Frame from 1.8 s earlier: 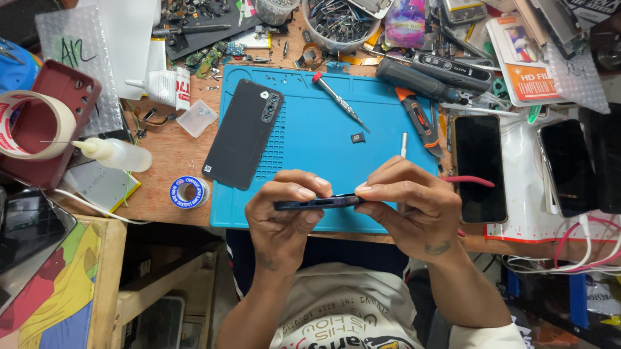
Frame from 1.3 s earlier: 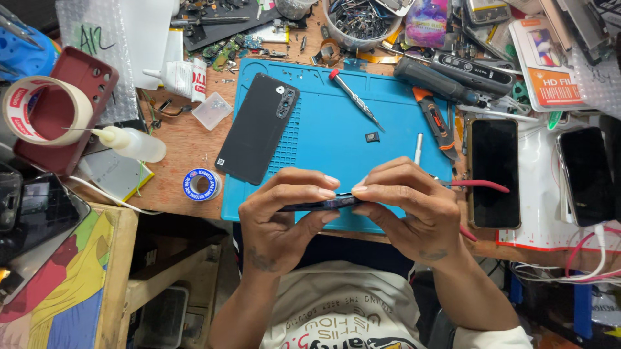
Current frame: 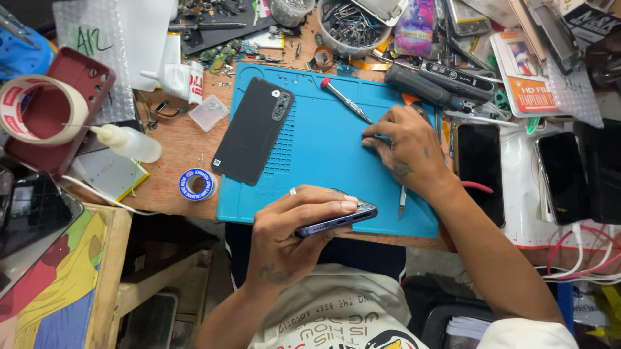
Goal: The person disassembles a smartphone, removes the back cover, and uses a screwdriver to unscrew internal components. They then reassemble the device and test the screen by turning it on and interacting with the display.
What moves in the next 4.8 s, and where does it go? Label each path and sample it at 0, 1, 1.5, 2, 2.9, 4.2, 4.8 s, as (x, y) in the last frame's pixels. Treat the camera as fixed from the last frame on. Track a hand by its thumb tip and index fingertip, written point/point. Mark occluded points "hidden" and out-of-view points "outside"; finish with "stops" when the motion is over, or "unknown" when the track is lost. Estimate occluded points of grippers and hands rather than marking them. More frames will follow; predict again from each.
smartphone without back cover: (335, 219) (346, 226) (337, 227) (329, 227) (304, 177) (389, 196) (406, 196)
small black SIM tray: hidden (389, 219) (366, 228) hidden hidden hidden hidden
left hand: (351, 227)/(350, 205) (354, 233)/(367, 213) (356, 236)/(361, 212) (348, 232)/(350, 208) (281, 179)/(274, 156) (368, 211)/(351, 169) (392, 244)/(401, 179)
right hand: (365, 145)/(366, 134) (396, 230)/(397, 220) (380, 236)/(377, 225) (364, 235)/(365, 219) (359, 207)/(358, 168) (421, 195)/(428, 182) (510, 184)/(427, 156)

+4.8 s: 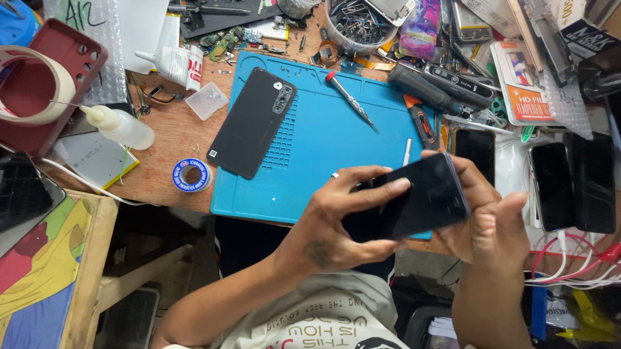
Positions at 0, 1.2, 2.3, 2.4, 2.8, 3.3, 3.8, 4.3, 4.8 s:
smartphone without back cover: (408, 201) (349, 175) (338, 172) (337, 173) (332, 171) (330, 171) (335, 168) (337, 166) (336, 161)
red-capped precision screwdriver: (351, 101) (351, 101) (351, 101) (351, 101) (365, 105) (431, 105) (455, 144) (451, 138) (470, 158)
slim silver craft knife: (407, 155) (407, 155) (407, 155) (407, 155) (407, 155) (407, 155) (433, 164) (429, 148) (421, 151)
left hand: (393, 248)/(405, 184) (343, 193)/(339, 172) (335, 206)/(323, 145) (333, 207)/(323, 148) (328, 206)/(319, 148) (327, 205)/(318, 144) (332, 202)/(325, 144) (336, 201)/(327, 139) (336, 198)/(327, 136)
right hand: (512, 194)/(428, 162) (385, 155)/(382, 138) (394, 130)/(402, 113) (381, 127)/(390, 111) (381, 119)/(388, 117) (433, 136)/(420, 119) (432, 166)/(428, 158) (422, 161)/(429, 156) (427, 168)/(437, 163)

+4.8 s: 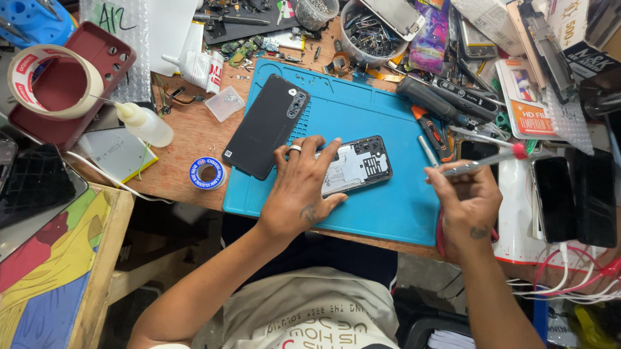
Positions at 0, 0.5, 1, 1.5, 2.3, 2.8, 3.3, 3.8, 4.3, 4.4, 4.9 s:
red-capped precision screwdriver: (473, 166) (457, 190) (461, 174) (468, 143) (349, 48) (344, 53) (391, 76) (403, 98) (423, 104) (423, 115) (416, 115)
slim silver craft knife: (429, 154) (410, 166) (430, 146) hidden hidden hidden hidden hidden hidden hidden hidden
left hand: (343, 202)/(336, 142) (345, 203)/(340, 151) (343, 203)/(339, 155) (385, 247)/(392, 221) (293, 133)/(292, 126) (287, 132)/(287, 126) (316, 129)/(312, 108) (360, 143)/(357, 119) (360, 139)/(355, 132) (361, 142)/(355, 135) (357, 140)/(347, 133)
right hand: (431, 175)/(441, 171) (423, 190)/(427, 182) (426, 169)/(430, 163) (441, 134)/(428, 132) (333, 61)/(378, 4) (329, 66)/(362, 9) (368, 88)/(430, 33) (382, 110)/(445, 56) (395, 121)/(467, 71) (394, 131)/(471, 80) (386, 131)/(469, 87)

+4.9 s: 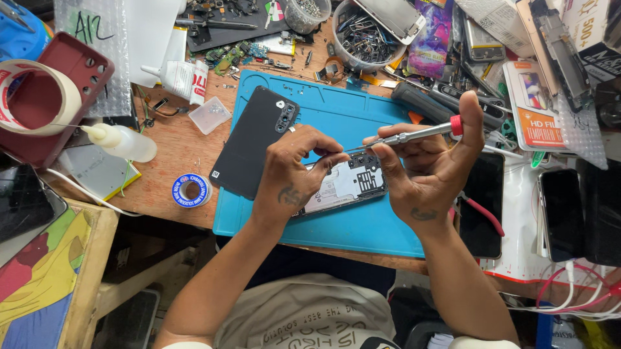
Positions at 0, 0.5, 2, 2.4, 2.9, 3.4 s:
red-capped precision screwdriver: (409, 137) (402, 138) (437, 124) (421, 137) (411, 141) (407, 150)
left hand: (348, 158)/(338, 151) (348, 161)/(337, 156) (329, 145)/(326, 141) (317, 131)/(312, 150) (327, 142)/(319, 143) (321, 136)/(314, 145)
right hand: (379, 150)/(468, 108) (372, 153)/(456, 110) (409, 133)/(491, 93) (398, 147)/(456, 106) (391, 148)/(434, 108) (386, 136)/(399, 114)

